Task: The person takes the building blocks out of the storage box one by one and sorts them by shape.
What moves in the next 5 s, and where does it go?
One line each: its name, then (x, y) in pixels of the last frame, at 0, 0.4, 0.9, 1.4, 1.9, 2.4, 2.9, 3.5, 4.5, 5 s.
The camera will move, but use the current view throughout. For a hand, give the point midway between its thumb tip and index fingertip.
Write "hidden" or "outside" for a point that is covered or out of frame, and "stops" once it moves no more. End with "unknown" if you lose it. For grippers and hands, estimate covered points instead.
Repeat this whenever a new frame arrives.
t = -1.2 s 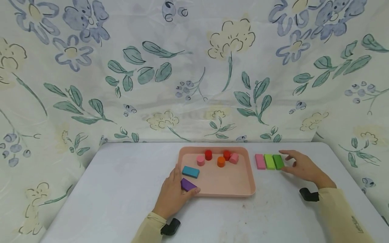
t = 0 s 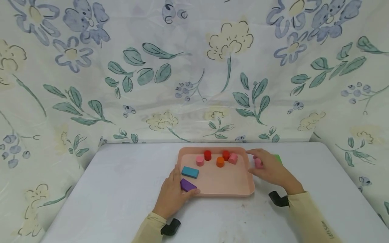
purple rectangular block: (188, 185) (188, 185) (188, 185) (188, 185) (188, 185) (188, 185) (188, 186) (191, 184) (198, 178) (201, 175)
right hand: (236, 160) (219, 165) (201, 173) (186, 179) (177, 180) (174, 184) (175, 186) (179, 182) (185, 180) (190, 175)

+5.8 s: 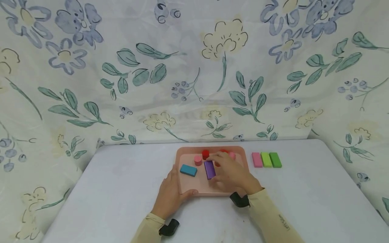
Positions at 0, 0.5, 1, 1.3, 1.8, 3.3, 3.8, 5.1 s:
purple rectangular block: (210, 169) (223, 167) (238, 164) (245, 163) (259, 160) (284, 158) stops
right hand: (198, 170) (211, 167) (225, 164) (234, 162) (248, 160) (272, 158) stops

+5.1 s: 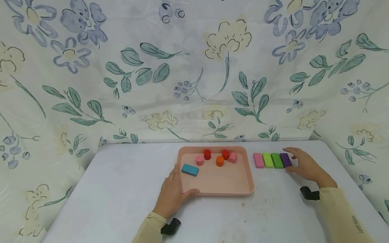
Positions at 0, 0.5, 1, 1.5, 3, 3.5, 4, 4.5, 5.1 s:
blue rectangular block: (190, 170) (190, 170) (190, 170) (190, 170) (190, 170) (190, 170) (191, 175) (192, 177) (192, 179)
right hand: (272, 159) (259, 158) (241, 157) (220, 161) (184, 173) (183, 175) (182, 178) stops

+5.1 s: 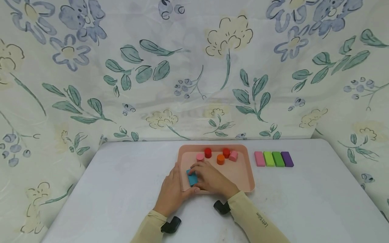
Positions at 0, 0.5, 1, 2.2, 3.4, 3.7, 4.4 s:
blue rectangular block: (192, 178) (194, 176) (195, 175) (205, 167) (224, 157) (231, 157) (253, 155)
right hand: (181, 179) (183, 175) (185, 174) (195, 169) (211, 157) (218, 157) (242, 155)

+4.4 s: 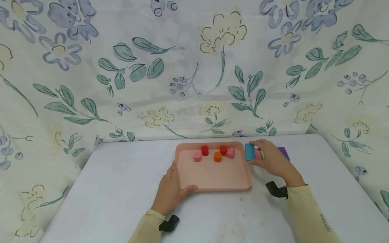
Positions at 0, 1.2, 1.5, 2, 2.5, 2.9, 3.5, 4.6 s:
blue rectangular block: (250, 152) (274, 151) (279, 151) (286, 152) (290, 152) (293, 152) stops
right hand: (238, 152) (262, 151) (267, 151) (275, 152) (278, 152) stops

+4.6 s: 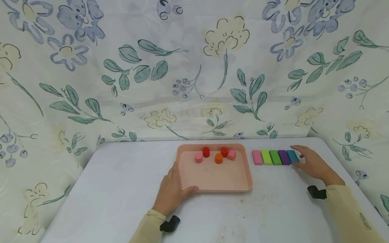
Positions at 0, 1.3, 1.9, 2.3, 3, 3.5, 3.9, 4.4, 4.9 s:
right hand: (279, 155) (242, 153) (220, 151) (215, 146) (208, 149) (207, 154) (206, 156) (206, 158) (209, 155)

